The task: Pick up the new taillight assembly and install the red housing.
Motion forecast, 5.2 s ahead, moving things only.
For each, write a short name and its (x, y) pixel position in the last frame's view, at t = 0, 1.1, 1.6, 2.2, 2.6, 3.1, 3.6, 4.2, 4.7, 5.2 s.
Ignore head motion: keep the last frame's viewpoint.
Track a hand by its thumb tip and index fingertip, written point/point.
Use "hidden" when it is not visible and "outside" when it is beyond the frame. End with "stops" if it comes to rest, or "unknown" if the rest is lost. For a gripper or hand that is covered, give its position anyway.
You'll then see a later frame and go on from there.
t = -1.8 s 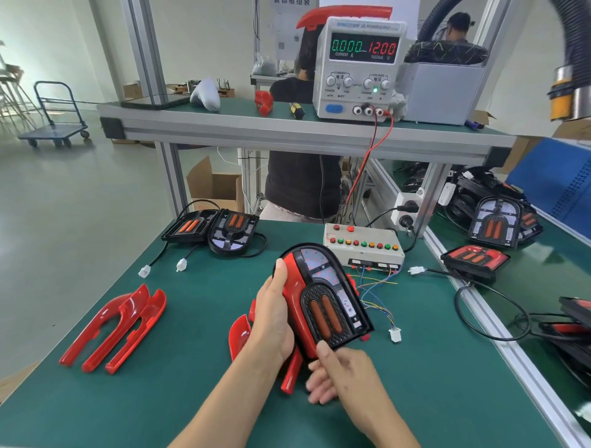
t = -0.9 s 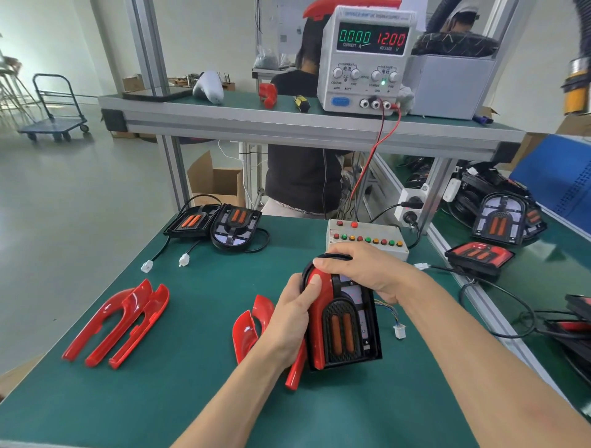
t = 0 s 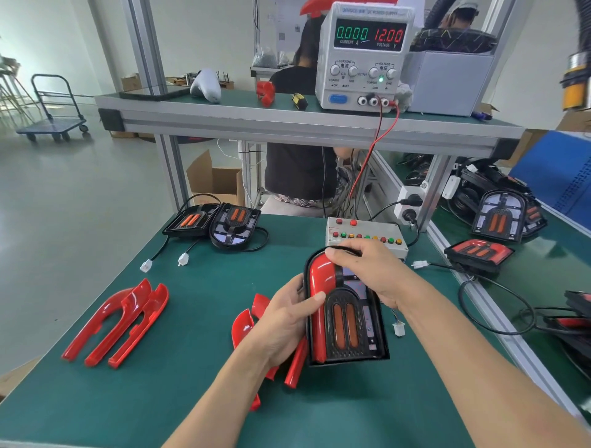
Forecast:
black taillight assembly with cable: (344, 312) (311, 271) (292, 253) (309, 278) (324, 297) (325, 300) (313, 305) (319, 301) (319, 301) (330, 310)
curved red housing piece: (298, 358) (298, 358) (302, 340) (376, 376) (357, 270) (348, 276) (336, 279) (343, 281) (343, 281) (351, 284)
left hand: (327, 290)/(329, 278) (296, 268)/(306, 263) (275, 252)/(287, 249) (293, 274)/(299, 263) (309, 296)/(313, 284) (313, 296)/(314, 284) (318, 278)/(306, 287) (321, 274)/(312, 282) (320, 275)/(310, 283) (311, 238)/(311, 255)
right hand: (325, 252)/(323, 254) (371, 346)/(360, 356) (290, 349)/(307, 361) (392, 405)/(416, 419) (362, 306)/(372, 317) (356, 324)/(372, 330) (345, 312)/(353, 295) (354, 307)/(339, 301) (351, 313)/(338, 303) (365, 316)/(350, 302)

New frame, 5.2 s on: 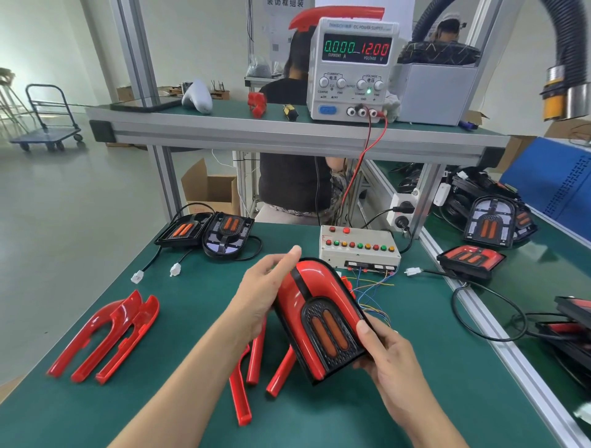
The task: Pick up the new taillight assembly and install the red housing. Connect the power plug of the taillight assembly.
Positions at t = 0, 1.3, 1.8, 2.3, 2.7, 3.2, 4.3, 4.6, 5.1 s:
black taillight assembly with cable: (321, 321) (325, 338) (333, 344) (334, 343) (333, 345) (334, 349) (360, 389) (418, 392) (450, 395)
curved red housing piece: (338, 296) (342, 314) (340, 306) (341, 305) (343, 316) (347, 319) (382, 365) (440, 372) (473, 374)
left hand: (301, 248)/(302, 264) (316, 294)/(316, 293) (323, 297)/(329, 293) (321, 298)/(330, 294) (321, 295)/(330, 299) (327, 301)/(330, 298) (344, 304)/(346, 309) (315, 300)/(317, 302) (335, 299)/(329, 296)
right hand: (356, 326)/(341, 311) (358, 340)/(344, 326) (316, 302)/(323, 298) (319, 304)/(322, 297) (333, 300)/(324, 300) (348, 302)/(335, 323) (393, 429)/(393, 421) (453, 437)/(453, 446) (489, 420)/outside

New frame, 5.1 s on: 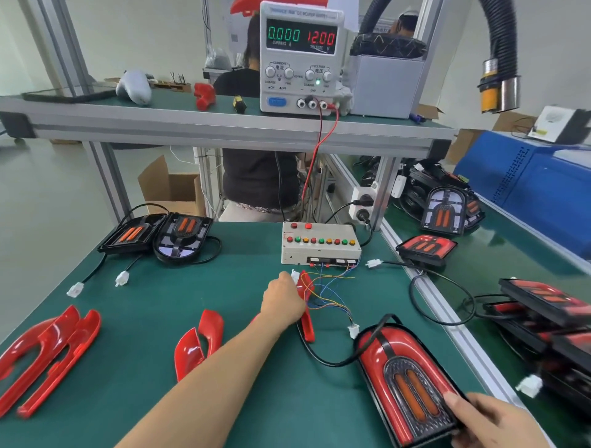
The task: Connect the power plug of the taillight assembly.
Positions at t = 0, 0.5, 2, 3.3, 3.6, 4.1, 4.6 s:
black taillight assembly with cable: (406, 383) (401, 340) (412, 332) stops
curved red housing piece: (425, 362) (421, 328) (425, 322) stops
white test connector with coloured wires: (354, 330) (354, 330) (352, 301) (336, 300) (336, 300) (338, 299) (340, 304)
left hand: (296, 298)/(289, 294) (279, 289)/(279, 299) (350, 302)/(348, 311) (333, 292)/(335, 307) (333, 293)/(337, 308) (329, 292)/(337, 318) (340, 293)/(338, 313)
right hand: (440, 405)/(455, 435) (432, 348)/(429, 375) (377, 302)/(370, 306) (345, 315)/(360, 337) (345, 313)/(355, 331) (345, 314)/(360, 333) (337, 319)/(348, 335)

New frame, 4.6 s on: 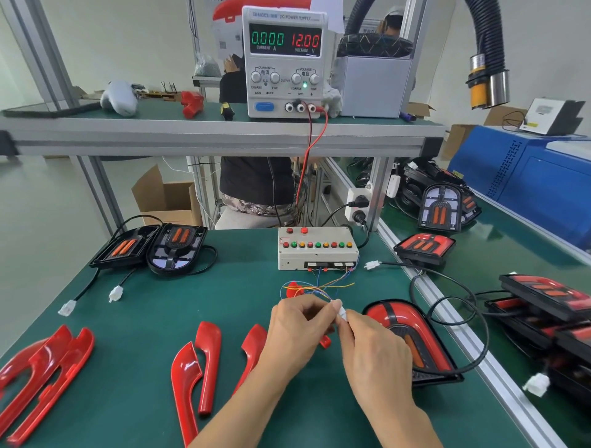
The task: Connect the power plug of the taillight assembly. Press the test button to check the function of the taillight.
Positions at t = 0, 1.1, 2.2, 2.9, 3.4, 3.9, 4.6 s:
black taillight assembly with cable: (413, 339) (413, 339) (402, 341) (408, 329) stops
curved red housing piece: (426, 329) (426, 329) (425, 326) (433, 317) stops
white test connector with coloured wires: (339, 310) (313, 314) stops
left hand: (338, 300)/(337, 320) (288, 259)/(285, 272) (277, 250)/(284, 251) (280, 250)/(286, 241) (276, 255)/(284, 243) (278, 256)/(284, 245) (284, 263)/(301, 238)
right hand: (337, 326)/(348, 342) (316, 390)/(324, 375) (434, 371)/(422, 356) (437, 374)/(436, 350) stops

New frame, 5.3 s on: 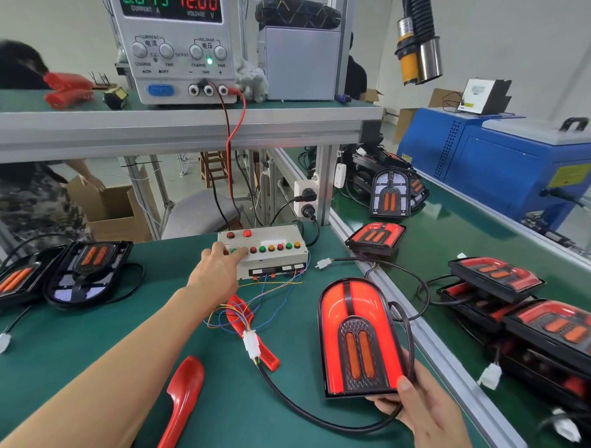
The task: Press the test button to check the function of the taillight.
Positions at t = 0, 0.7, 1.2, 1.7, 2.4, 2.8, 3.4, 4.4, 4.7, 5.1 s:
white test connector with coloured wires: (250, 340) (250, 340) (250, 340) (250, 340) (250, 340) (254, 330) (267, 328) (268, 320) stops
left hand: (225, 272)/(243, 243) (274, 260)/(289, 238) (270, 263)/(289, 239) (270, 264)/(289, 238) (259, 312)/(268, 307) (249, 323)/(256, 324) (265, 319)/(266, 325) (269, 311)/(259, 327) (270, 314)/(260, 330) (269, 312)/(253, 331)
right hand: (394, 386)/(389, 358) (392, 387)/(390, 353) (394, 387)/(390, 355) (390, 375)/(391, 351) (396, 378)/(390, 358) (398, 359)/(393, 348) (262, 347)/(275, 342) (263, 332)/(277, 338) (263, 334)/(276, 337) (264, 322)/(274, 334)

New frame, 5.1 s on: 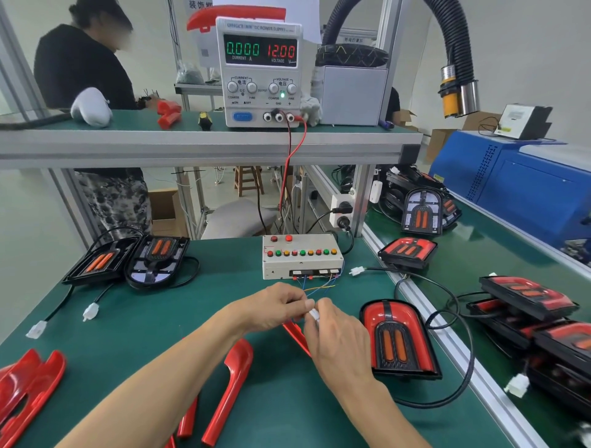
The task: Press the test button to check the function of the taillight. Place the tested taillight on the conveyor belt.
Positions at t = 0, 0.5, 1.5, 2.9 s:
black taillight assembly with cable: (395, 339) (395, 339) (394, 342) outside
curved red housing piece: (416, 330) (416, 330) (419, 334) (435, 417)
white test connector with coloured wires: (312, 311) (302, 319) (333, 340) hidden
left hand: (314, 304)/(299, 319) (300, 314)/(297, 320) (343, 367)/(318, 364) (490, 396)/(462, 360)
right hand: (310, 312)/(319, 323) (313, 334)/(321, 328) (415, 362)/(417, 360) outside/(438, 416)

